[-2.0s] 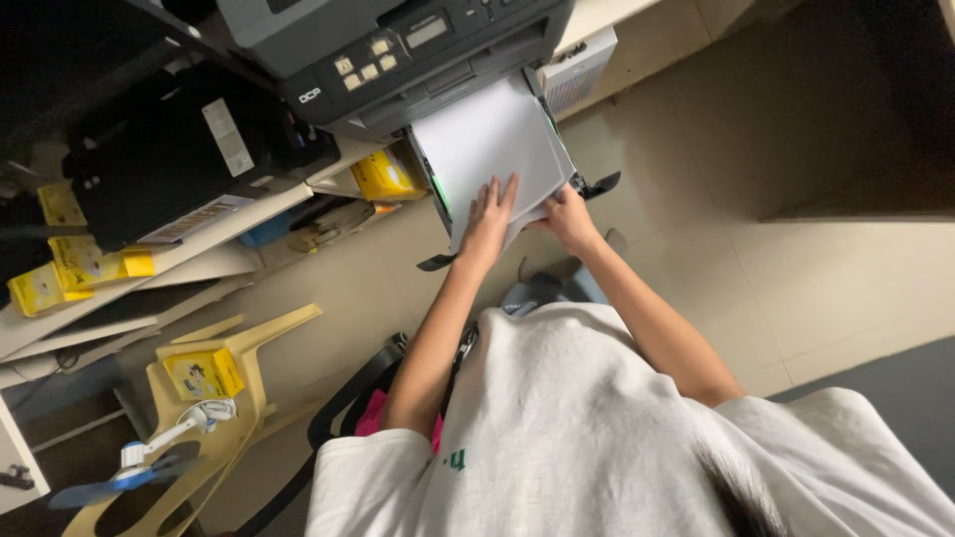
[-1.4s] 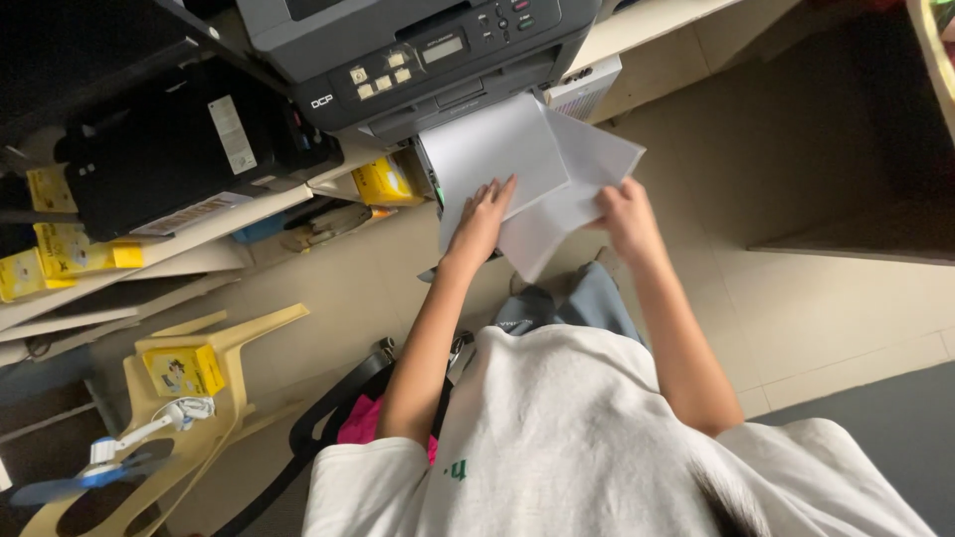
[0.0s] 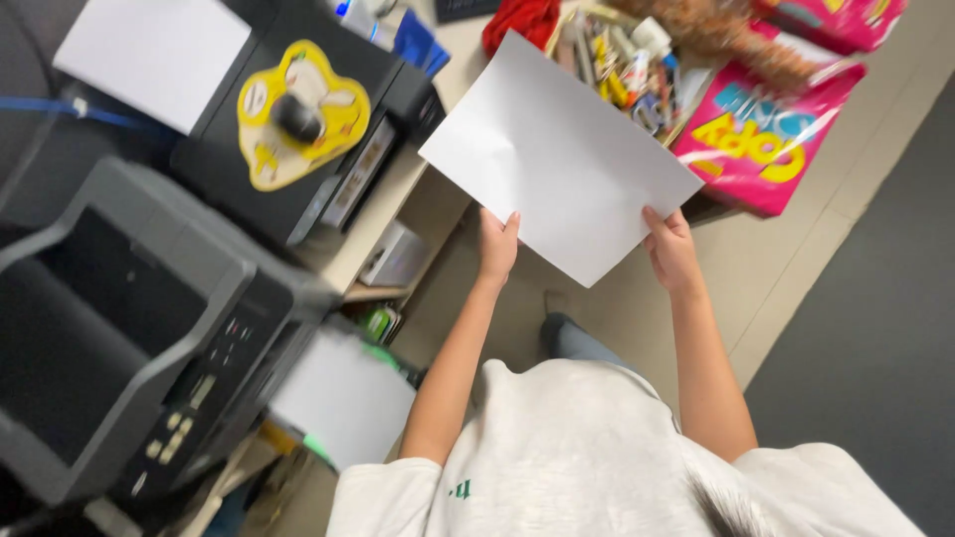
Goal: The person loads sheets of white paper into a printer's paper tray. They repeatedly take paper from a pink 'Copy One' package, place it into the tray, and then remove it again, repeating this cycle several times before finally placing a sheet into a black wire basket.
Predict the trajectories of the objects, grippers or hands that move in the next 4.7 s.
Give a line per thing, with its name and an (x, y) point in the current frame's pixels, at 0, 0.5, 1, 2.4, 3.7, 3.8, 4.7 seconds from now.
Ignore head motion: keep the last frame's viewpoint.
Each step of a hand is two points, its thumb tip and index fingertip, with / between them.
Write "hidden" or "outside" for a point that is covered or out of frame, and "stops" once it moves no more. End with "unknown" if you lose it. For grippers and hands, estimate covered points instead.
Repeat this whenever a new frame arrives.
white paper sheets: (560, 157) (467, 99) (379, 43) (317, 118) stops
left hand: (518, 214)/(508, 208) (454, 150)/(435, 139) (321, 118)/(271, 98) (376, 278)/(356, 266) (343, 488)/(343, 482) (343, 485)/(343, 477) (333, 477)/(328, 464)
right hand: (649, 208)/(647, 193) (552, 134)/(551, 118) (444, 62)/(442, 47) (432, 220)/(420, 201) (389, 399)/(387, 386) (388, 402)/(383, 387) (386, 395)/(383, 379)

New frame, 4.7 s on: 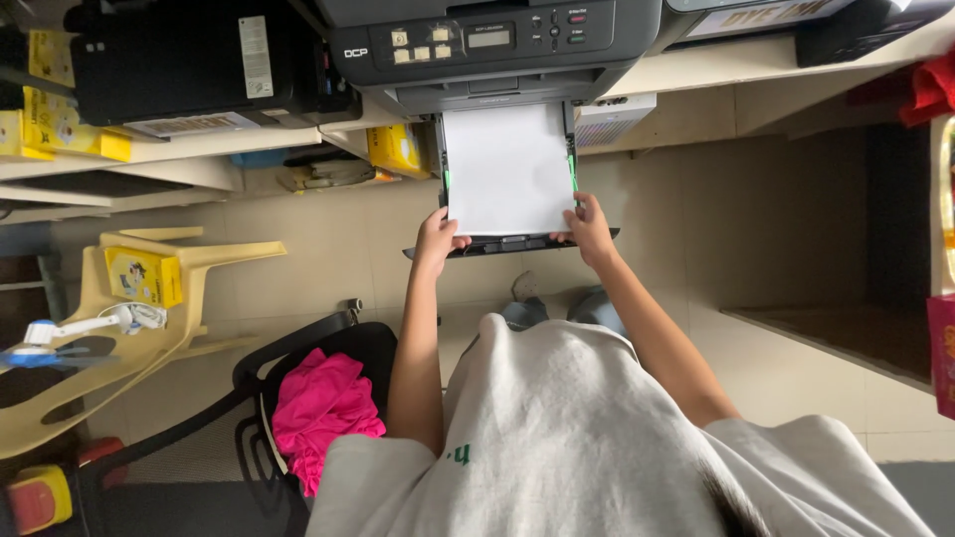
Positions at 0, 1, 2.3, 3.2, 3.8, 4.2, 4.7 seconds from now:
left hand: (455, 221)/(453, 208) (465, 227)/(457, 217) (487, 185)/(460, 155) (558, 220)/(558, 203) (824, 375)/(831, 359) outside outside
right hand: (565, 211)/(568, 196) (557, 215)/(559, 207) (547, 174)/(552, 140) (581, 200)/(575, 186) (831, 371)/(828, 352) outside outside

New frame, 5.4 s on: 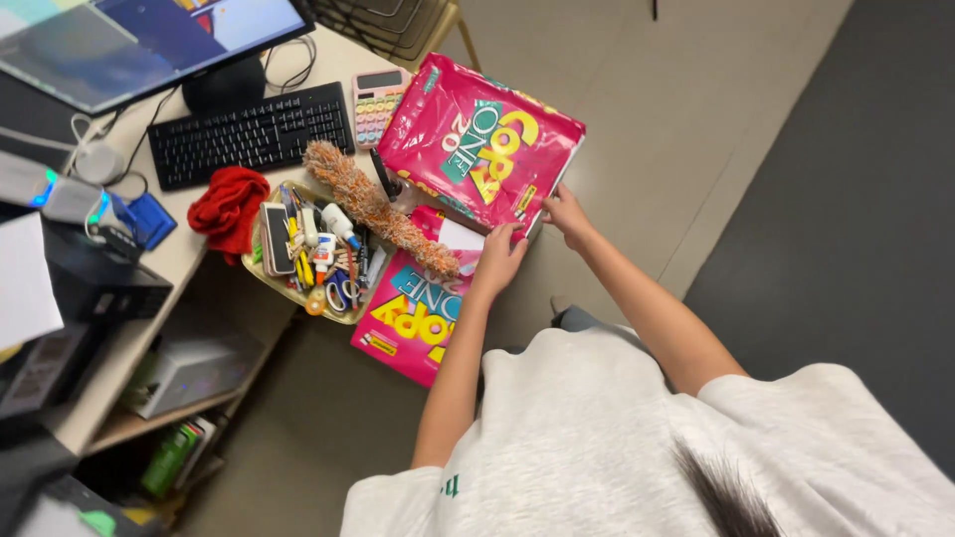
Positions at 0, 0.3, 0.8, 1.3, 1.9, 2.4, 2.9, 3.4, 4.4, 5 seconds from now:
white paper stack: hidden hidden (562, 163) (562, 160) (564, 190) (615, 193) (680, 163) (519, 94) (312, 422) outside
left hand: (525, 240)/(519, 224) (538, 224)/(531, 212) (550, 218)/(542, 207) (554, 229)/(549, 221) (540, 247)/(544, 247) (591, 243)/(571, 234) (646, 237)/(620, 209) (486, 181)/(458, 182) (336, 480)/(342, 483) outside
right hand: (540, 196)/(540, 185) (542, 189)/(537, 181) (543, 182)/(536, 178) (552, 160)/(546, 166) (588, 179)/(569, 181) (697, 192)/(648, 199) (748, 133)/(714, 124) (589, 108)/(582, 91) (362, 366)/(369, 360) outside/(216, 531)

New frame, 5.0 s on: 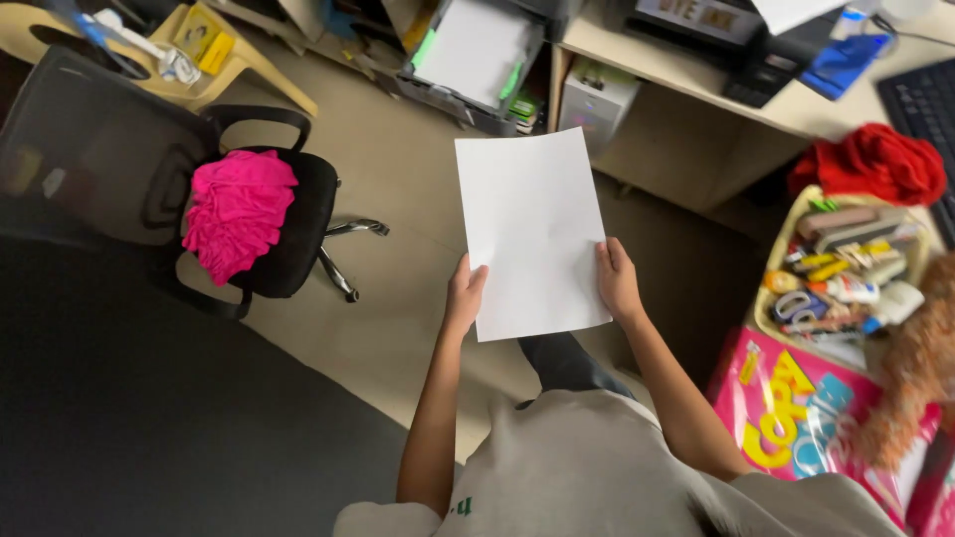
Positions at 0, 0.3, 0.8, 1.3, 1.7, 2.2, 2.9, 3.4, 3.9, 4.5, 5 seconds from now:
white paper stack: (533, 233) (456, 53) outside outside outside outside outside outside stops
left hand: (486, 266)/(479, 251) (447, 163)/(442, 153) (433, 94)/(430, 89) (427, 71)/(428, 63) (420, 49)/(429, 45) (406, 16)/(415, 6) (430, 37)/(433, 28) (435, 51)/(435, 28) (419, 63)/(428, 54) (426, 68)/(423, 67) (439, 44)/(441, 23)
right hand: (599, 243)/(589, 250) (555, 137)/(550, 145) (516, 94)/(513, 92) (503, 105)/(517, 88) (496, 77)/(510, 69) (474, 47)/(491, 36) (482, 60)/(501, 47) (504, 70)/(519, 52) (509, 71)/(526, 50) (490, 103)/(495, 96) (507, 62)/(517, 47)

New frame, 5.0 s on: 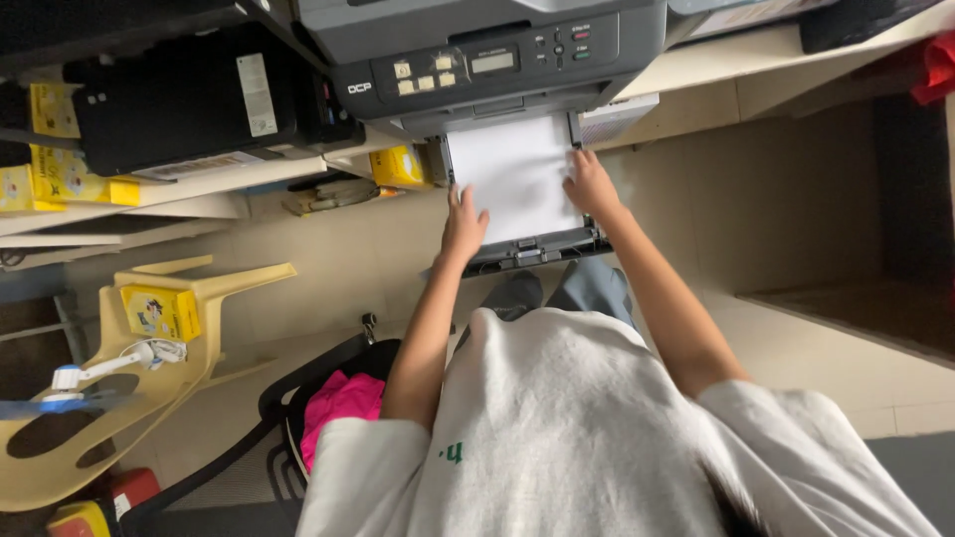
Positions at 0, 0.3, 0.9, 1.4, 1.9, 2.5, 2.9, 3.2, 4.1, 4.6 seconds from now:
printer paper tray: (516, 191) (516, 191) (516, 191) (523, 193) (514, 162) (517, 158) (498, 134) (498, 131) stops
left hand: (486, 210)/(469, 186) (492, 193)/(463, 169) (517, 229)/(495, 200) (521, 272)/(531, 248) (501, 211)/(508, 189) (512, 191)/(514, 188) (470, 136)/(483, 135) (464, 143)/(474, 143) (598, 183)/(603, 157) (835, 320)/(843, 302)
right hand: (568, 179)/(569, 156) (551, 174)/(564, 145) (557, 211)/(558, 182) (567, 262)/(549, 247) (553, 202)/(541, 187) (548, 191)/(544, 186) (542, 140)/(542, 133) (544, 138)/(538, 126) (620, 184)/(626, 146) (868, 345)/(877, 319)

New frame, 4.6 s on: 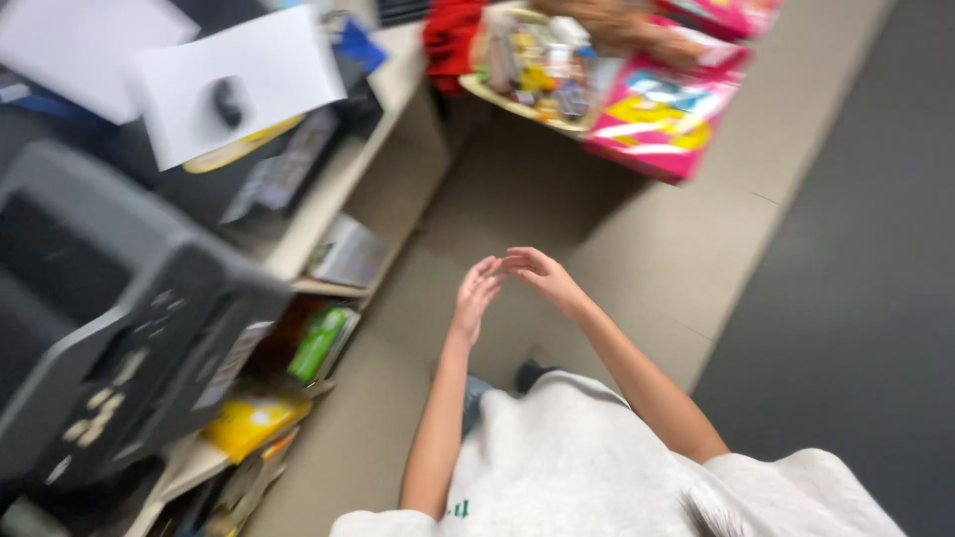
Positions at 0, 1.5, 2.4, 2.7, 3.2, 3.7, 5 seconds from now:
pink Copy One 20 package: (731, 15) outside outside outside outside outside outside
left hand: (490, 278)/(492, 259) (740, 10)/(711, 13) (703, 6)/(669, 13) (712, 5)/(683, 14) (758, 26)/(738, 39) (749, 30)/(740, 30) (764, 29)/(749, 34)
right hand: (518, 273)/(508, 253) outside outside outside outside outside outside

